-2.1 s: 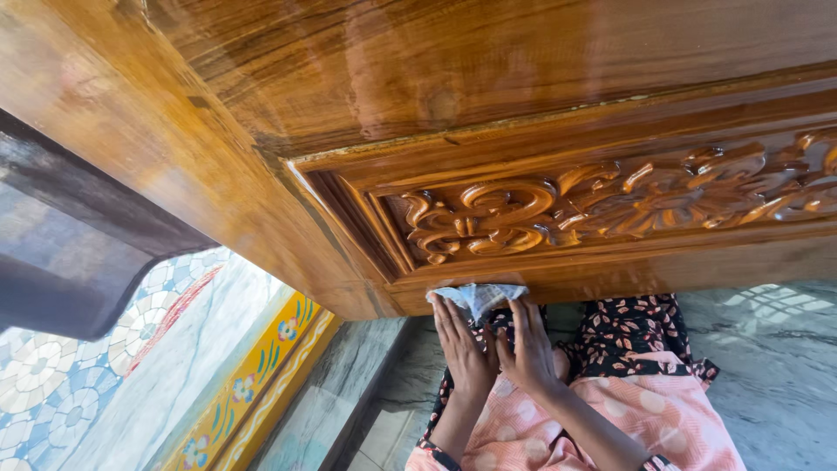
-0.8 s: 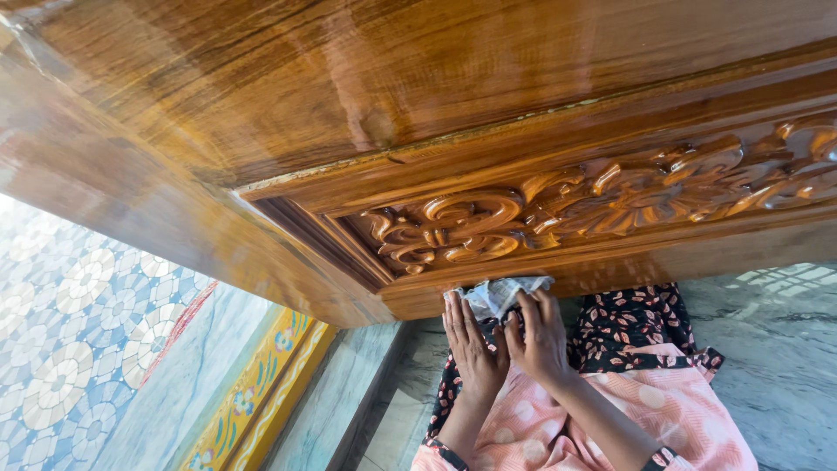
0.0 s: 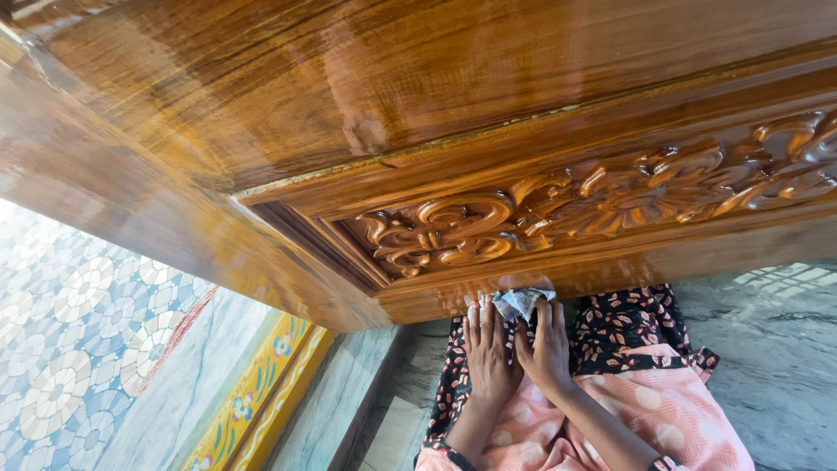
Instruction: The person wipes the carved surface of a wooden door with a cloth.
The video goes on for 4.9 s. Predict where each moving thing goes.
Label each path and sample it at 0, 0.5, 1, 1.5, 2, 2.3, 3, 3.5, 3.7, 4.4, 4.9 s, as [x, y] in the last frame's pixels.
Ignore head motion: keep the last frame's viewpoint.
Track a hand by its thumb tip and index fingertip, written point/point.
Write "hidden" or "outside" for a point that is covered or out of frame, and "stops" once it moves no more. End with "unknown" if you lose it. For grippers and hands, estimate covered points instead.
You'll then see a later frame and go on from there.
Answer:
pale blue patterned cloth: [515, 304] [518, 307] [501, 302] [609, 274] [562, 290] [649, 266] [669, 265] [694, 270] [785, 240] outside [610, 271]
left hand: [515, 337]/[494, 305] [526, 344]/[511, 309] [499, 328]/[461, 301] [496, 330]/[461, 302] [498, 330]/[463, 302] stops
right hand: [522, 326]/[535, 299] [523, 334]/[539, 303] [505, 329]/[510, 302] [597, 279]/[641, 262] [557, 304]/[592, 284] [639, 267]/[674, 254] [664, 259]/[719, 245] [670, 277]/[723, 266] [778, 246]/[811, 241] outside [581, 291]/[635, 260]

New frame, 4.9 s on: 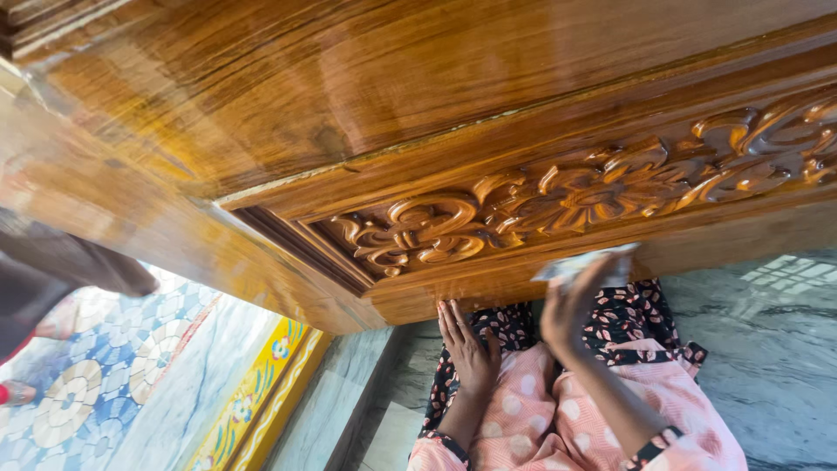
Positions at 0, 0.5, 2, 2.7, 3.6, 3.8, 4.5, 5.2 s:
pale blue patterned cloth: [587, 266] [439, 304] [332, 334] [351, 293] [302, 257] [346, 284] [322, 207] [367, 265]
left hand: [486, 327]/[451, 301] [473, 331]/[449, 312] [361, 327]/[317, 329] [393, 298]/[345, 287] [369, 261]/[312, 245] [400, 286]/[351, 273] [408, 217]/[334, 193] [368, 335]/[309, 288]
right hand: [559, 285]/[612, 255] [417, 349]/[399, 321] [447, 339]/[439, 313] [471, 335]/[463, 307] [473, 339]/[461, 318] [474, 342]/[463, 319] [485, 340]/[477, 319] [377, 318]/[362, 275]

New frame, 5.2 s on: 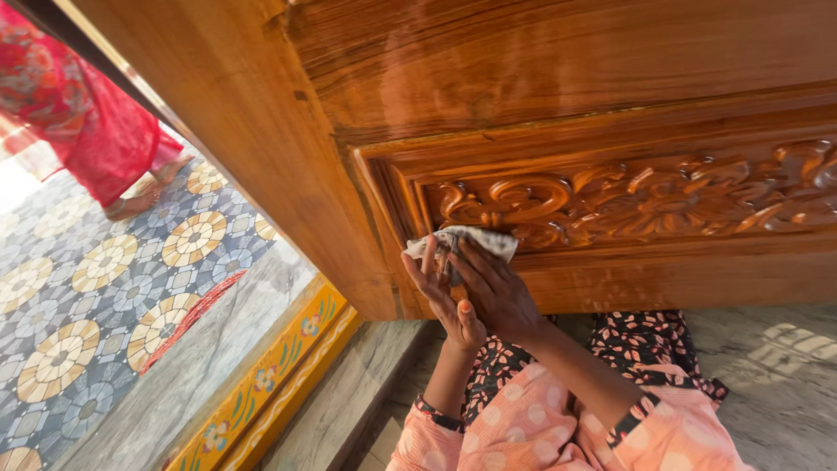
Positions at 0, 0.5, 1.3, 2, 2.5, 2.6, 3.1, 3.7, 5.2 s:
pale blue patterned cloth: [463, 245] [431, 228] [647, 189] [756, 182] outside outside [601, 239] [591, 261] [541, 260]
left hand: [464, 304]/[405, 258] [468, 274]/[419, 239] [494, 244]/[477, 223] [491, 252]/[472, 230] [492, 254]/[470, 232] [492, 255]/[471, 232] [502, 266]/[485, 241] [498, 273]/[486, 250] [500, 292]/[479, 269]
right hand: [458, 296]/[455, 254] [471, 239]/[445, 210] [630, 200]/[615, 192] [713, 197]/[721, 178] outside outside [579, 264]/[589, 229] [579, 273]/[563, 258] [528, 283]/[513, 262]

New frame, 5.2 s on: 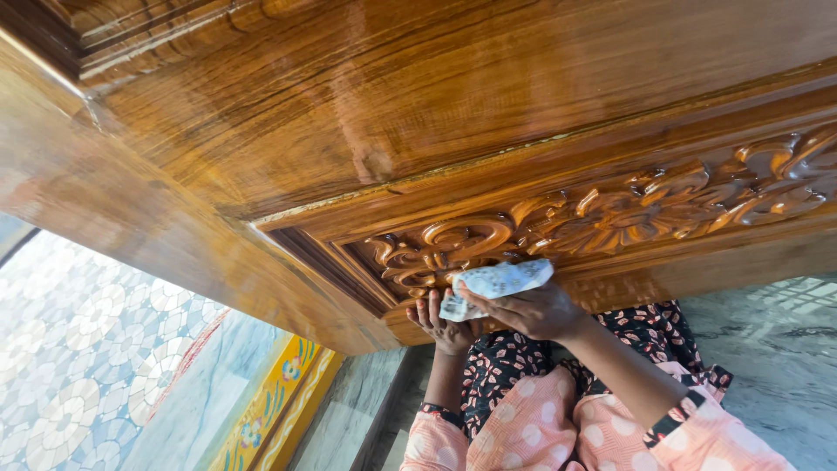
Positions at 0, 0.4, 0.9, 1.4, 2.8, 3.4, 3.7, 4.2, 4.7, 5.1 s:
pale blue patterned cloth: [497, 284] [585, 273] [667, 263] [625, 273] [499, 297] [494, 304] [493, 305] [435, 244] [407, 265] [430, 309]
left hand: [473, 310]/[446, 290] [464, 305]/[444, 287] [466, 305]/[443, 287] [468, 307]/[445, 288] [475, 318]/[448, 292] [477, 324]/[456, 301] [475, 328]/[457, 307] [474, 323]/[461, 305] [480, 326]/[458, 308] [483, 332]/[457, 308]
right hand: [488, 310]/[467, 292] [573, 293]/[554, 280] [659, 283]/[640, 263] [621, 294]/[609, 271] [487, 312]/[474, 298] [481, 326]/[474, 314] [481, 328]/[472, 317] [421, 276]/[413, 269] [392, 299]/[384, 290] [435, 326]/[425, 309]

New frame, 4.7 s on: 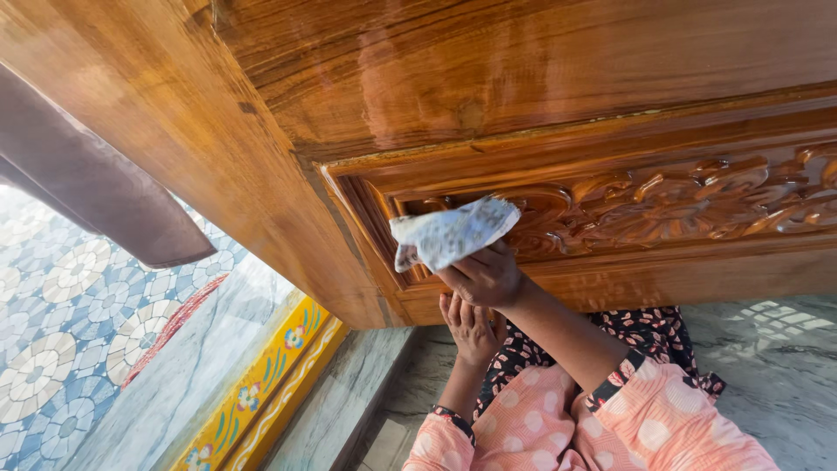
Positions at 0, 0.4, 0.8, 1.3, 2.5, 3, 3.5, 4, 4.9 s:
pale blue patterned cloth: [454, 232] [460, 283] [543, 282] [752, 261] outside outside outside [709, 185] [482, 252]
left hand: [497, 308]/[479, 288] [498, 315]/[477, 289] [497, 304]/[481, 285] [495, 304]/[478, 285] [496, 308]/[478, 288] [497, 307]/[479, 288] [501, 306]/[480, 286] [504, 279]/[486, 258] [510, 295]/[491, 266]
right hand: [433, 265]/[428, 253] [463, 300]/[455, 281] [534, 300]/[527, 280] [718, 269]/[713, 267] outside outside [792, 265]/[809, 248] [660, 219]/[685, 193] [456, 280]/[431, 254]

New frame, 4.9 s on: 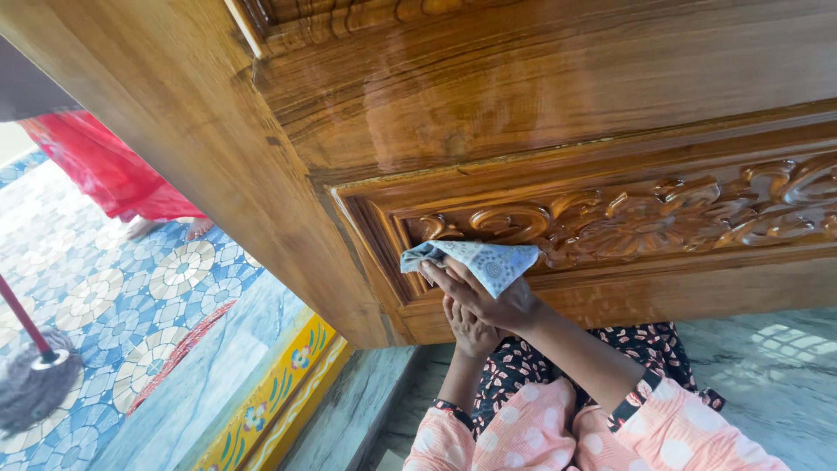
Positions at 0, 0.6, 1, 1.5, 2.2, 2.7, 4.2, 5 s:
pale blue patterned cloth: [473, 263] [556, 237] [710, 218] [829, 239] [741, 248] [631, 279] [771, 143] [453, 128]
left hand: [506, 309]/[486, 281] [495, 300]/[489, 277] [499, 301]/[486, 280] [502, 303]/[486, 281] [503, 304]/[490, 283] [509, 317]/[489, 297] [499, 304]/[484, 285] [494, 217]/[420, 171]
right hand: [450, 290]/[426, 265] [526, 264]/[518, 237] [675, 232]/[682, 207] [805, 231]/[801, 217] [663, 261]/[674, 249] [596, 292]/[630, 270] [677, 176]/[679, 164] [464, 184]/[437, 133]

